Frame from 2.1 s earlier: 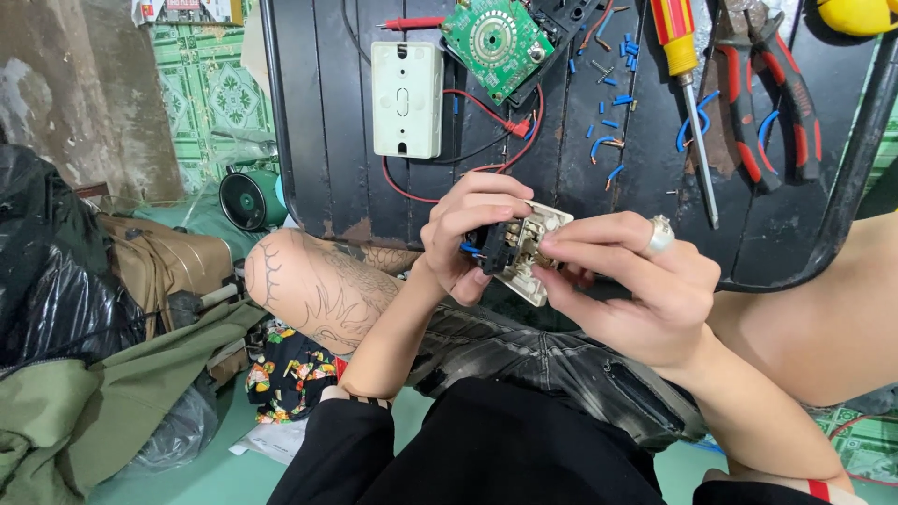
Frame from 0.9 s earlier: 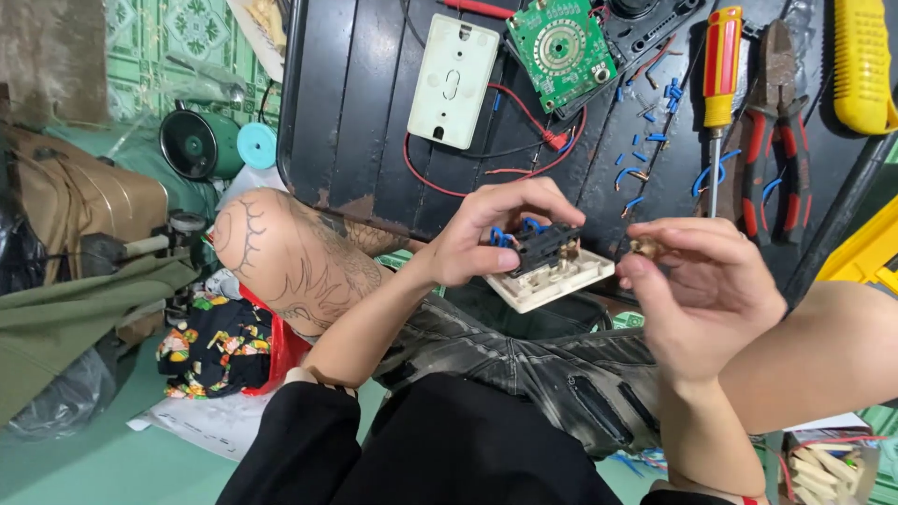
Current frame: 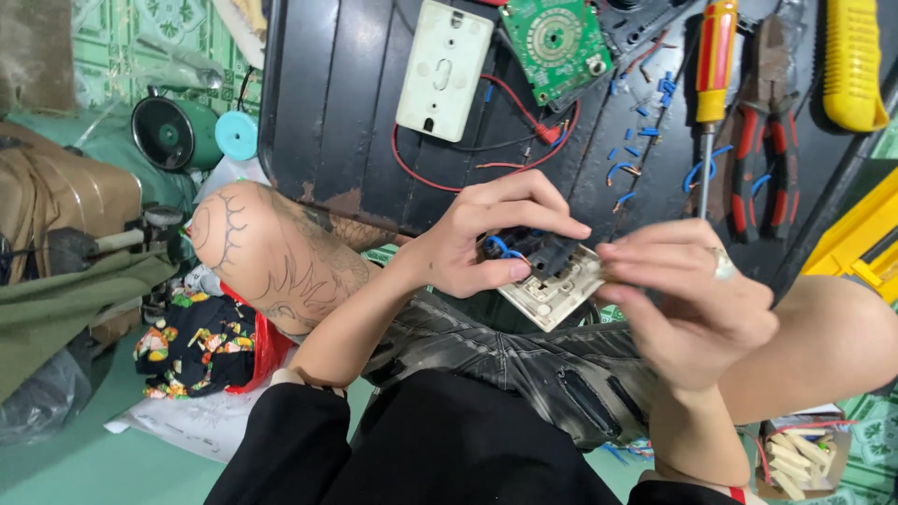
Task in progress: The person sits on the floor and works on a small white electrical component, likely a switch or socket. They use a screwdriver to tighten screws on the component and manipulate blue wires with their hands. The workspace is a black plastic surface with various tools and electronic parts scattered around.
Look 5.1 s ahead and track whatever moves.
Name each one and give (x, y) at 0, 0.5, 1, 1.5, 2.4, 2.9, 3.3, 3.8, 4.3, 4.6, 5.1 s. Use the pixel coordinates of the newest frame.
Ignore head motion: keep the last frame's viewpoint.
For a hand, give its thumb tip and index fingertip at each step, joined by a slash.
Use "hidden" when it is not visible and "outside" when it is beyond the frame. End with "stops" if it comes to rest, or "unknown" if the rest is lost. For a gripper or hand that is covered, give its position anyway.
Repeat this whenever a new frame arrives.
white wall socket with black back and blue wires: (544, 274) (558, 277) (555, 279) (545, 277) (561, 282) (565, 278) (557, 271) (551, 252) (551, 247) (546, 242) (521, 211)
small brass terminal: (619, 266) (577, 287) (578, 287) hidden hidden hidden hidden hidden hidden hidden hidden
left hand: (532, 259)/(582, 230) (554, 289)/(581, 238) (557, 288)/(574, 239) (554, 287)/(566, 238) (550, 293)/(569, 251) (558, 292)/(570, 248) (544, 285)/(552, 244) (528, 275)/(536, 240) (526, 269)/(532, 241) (540, 257)/(540, 224) (521, 217)/(532, 180)
right hand: (599, 277)/(614, 266) (564, 289)/(591, 285) (562, 295)/(589, 285) (556, 291)/(575, 282) (574, 282)/(578, 285) (587, 277)/(587, 281) (582, 270)/(578, 270) (549, 274)/(567, 259) (553, 271)/(567, 245) (558, 255)/(571, 231) (536, 216)/(540, 186)

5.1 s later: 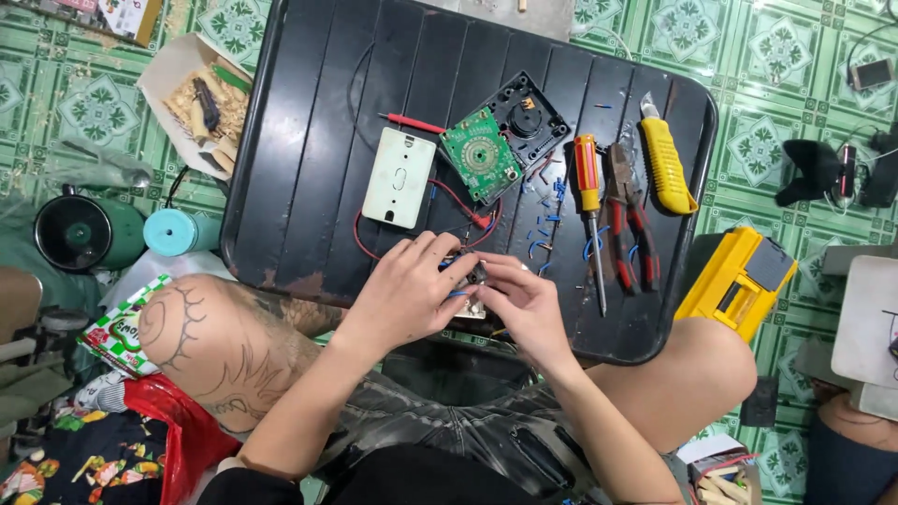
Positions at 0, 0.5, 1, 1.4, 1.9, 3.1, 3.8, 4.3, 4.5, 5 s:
white wall socket with black back and blue wires: (467, 285) (470, 287) (468, 285) (474, 287) (472, 281) (514, 309) (514, 327) (514, 328) (514, 330) (513, 323)
small brass terminal: hidden hidden hidden hidden (528, 264) (564, 287) (571, 315) (562, 312) (552, 314) (554, 308)
left hand: (469, 289)/(475, 259) (472, 292)/(469, 265) (471, 286)/(465, 261) (472, 289)/(469, 265) (470, 275)/(479, 245) (510, 298)/(532, 282) (493, 318)/(522, 299) (495, 320)/(518, 300) (494, 321)/(512, 303) (494, 311)/(508, 297)
right hand: (479, 289)/(479, 264) (477, 288)/(482, 279) (475, 292)/(480, 300) (490, 286)/(496, 272) (523, 272)/(532, 259) (551, 292)/(567, 278) (560, 322)/(575, 310) (546, 314)/(558, 303) (537, 315)/(554, 303) (531, 311)/(556, 305)

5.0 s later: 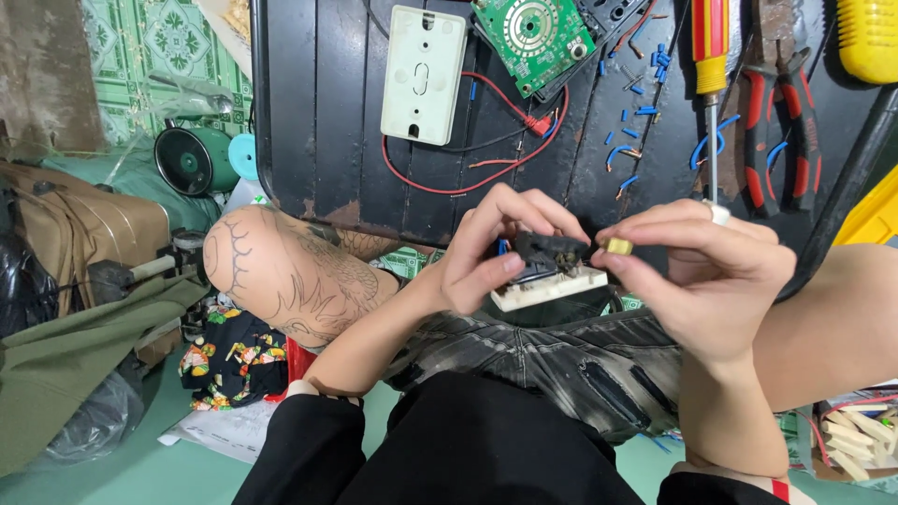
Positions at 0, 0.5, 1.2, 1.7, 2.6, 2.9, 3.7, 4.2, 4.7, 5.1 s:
white wall socket with black back and blue wires: (547, 272) (510, 223) (532, 234) (553, 238) (566, 251) (568, 248) (574, 255) stops
small brass terminal: (617, 245) (662, 197) (637, 208) (646, 217) (660, 233) (611, 243) (614, 247) (616, 250) (593, 254) (577, 266)
left hand: (519, 258)/(544, 236) (480, 173)/(533, 165) (519, 198)/(553, 178) (530, 257)/(548, 203) (537, 273)/(557, 209) (553, 274)/(561, 200) (555, 279)/(574, 214) (552, 278)/(571, 213) (547, 274)/(565, 211) (536, 289)/(561, 231)
right hand: (586, 249)/(621, 242) (643, 197)/(668, 187) (623, 201)/(649, 202) (627, 215)/(643, 220) (638, 237)/(691, 202) (601, 246)/(613, 226) (635, 241)/(615, 249) (598, 260)/(631, 228) (592, 256)/(602, 253) (570, 279)/(597, 272)

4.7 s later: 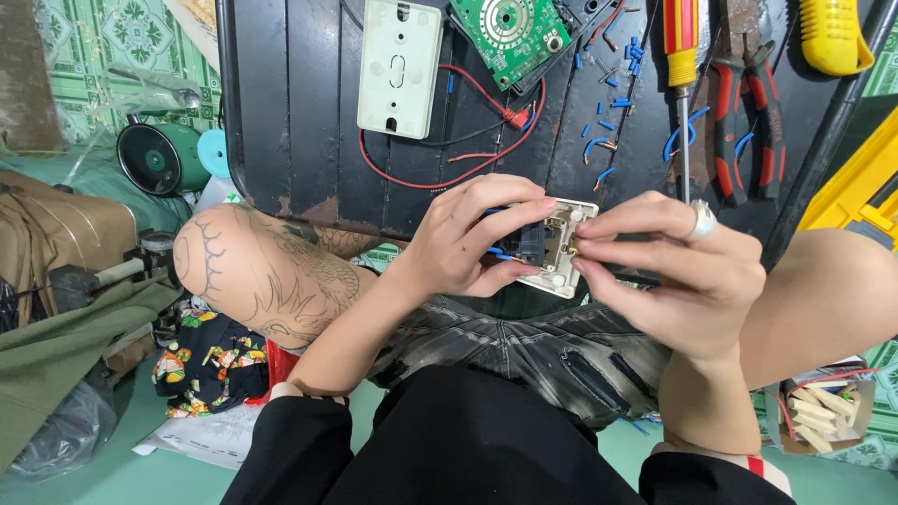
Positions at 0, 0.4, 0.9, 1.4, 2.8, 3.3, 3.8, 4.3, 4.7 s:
white wall socket with black back and blue wires: (550, 247) (551, 253) (550, 246) (543, 250) (540, 229) (544, 228) stops
small brass terminal: (574, 247) (559, 260) hidden hidden hidden hidden hidden hidden hidden
left hand: (529, 268)/(546, 205) (519, 283)/(542, 225) (517, 275)/(546, 213) (528, 276)/(548, 215) (526, 241)/(548, 213) (529, 253)/(543, 231) (521, 247)/(541, 233) (523, 242)/(543, 212) (529, 245)/(542, 223)
right hand: (573, 249)/(582, 246) (552, 273)/(579, 265) (551, 259)/(557, 246) (549, 259)/(548, 259) (594, 214)/(583, 177) (587, 227)/(577, 197) (585, 236)/(598, 187) (585, 227)/(613, 161) (579, 224)/(608, 155)

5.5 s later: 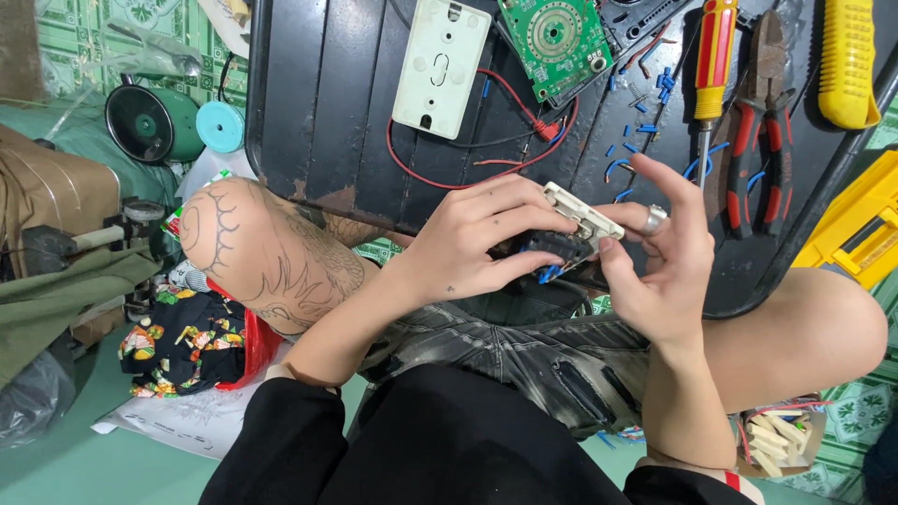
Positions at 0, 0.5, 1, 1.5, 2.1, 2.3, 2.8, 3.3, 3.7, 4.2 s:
white wall socket with black back and blue wires: (570, 230) (562, 235) (553, 228) (549, 231) (554, 232) (552, 234) (549, 236) (541, 227) (527, 194) (532, 185)
left hand: (563, 253)/(572, 230) (554, 254)/(565, 236) (532, 237)/(549, 226) (532, 233)/(549, 222) (548, 248)/(557, 230) (547, 247)/(557, 232) (547, 245)/(562, 230) (556, 229)/(563, 208) (540, 195)/(546, 175) (545, 188)/(554, 170)
right hand: (608, 233)/(643, 160) (600, 234)/(627, 157) (598, 227)/(581, 192) (593, 227)/(580, 191) (593, 230)/(580, 188) (591, 230)/(579, 189) (588, 233)/(578, 188) (592, 204)/(608, 167) (546, 216)/(554, 216) (553, 202)/(556, 201)

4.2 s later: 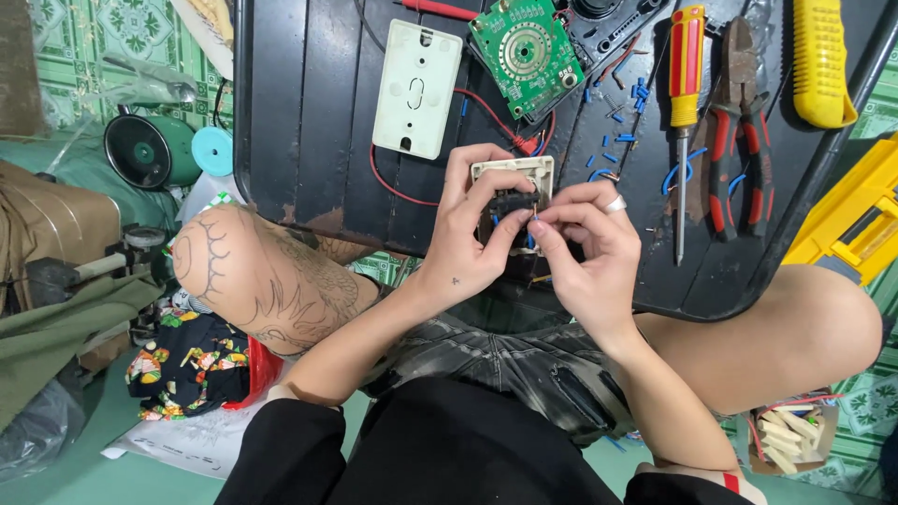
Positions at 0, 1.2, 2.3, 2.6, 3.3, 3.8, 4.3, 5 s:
white wall socket with black back and blue wires: (514, 201) (516, 210) (523, 218) (515, 218) (515, 218) (513, 216) (509, 211) (510, 208)
left hand: (526, 203)/(532, 186) (524, 214)/(535, 196) (510, 225)/(539, 168) (510, 234)/(524, 152) (520, 228)/(519, 146) (502, 201)/(517, 149) (497, 195)/(511, 146) (499, 191)/(514, 144)
right hand: (536, 216)/(539, 215) (533, 216)/(529, 208) (549, 197)/(533, 194) (547, 201)/(518, 192) (545, 203)/(520, 197) (540, 198)/(514, 191) (535, 198)/(509, 192) (541, 194)/(516, 189)

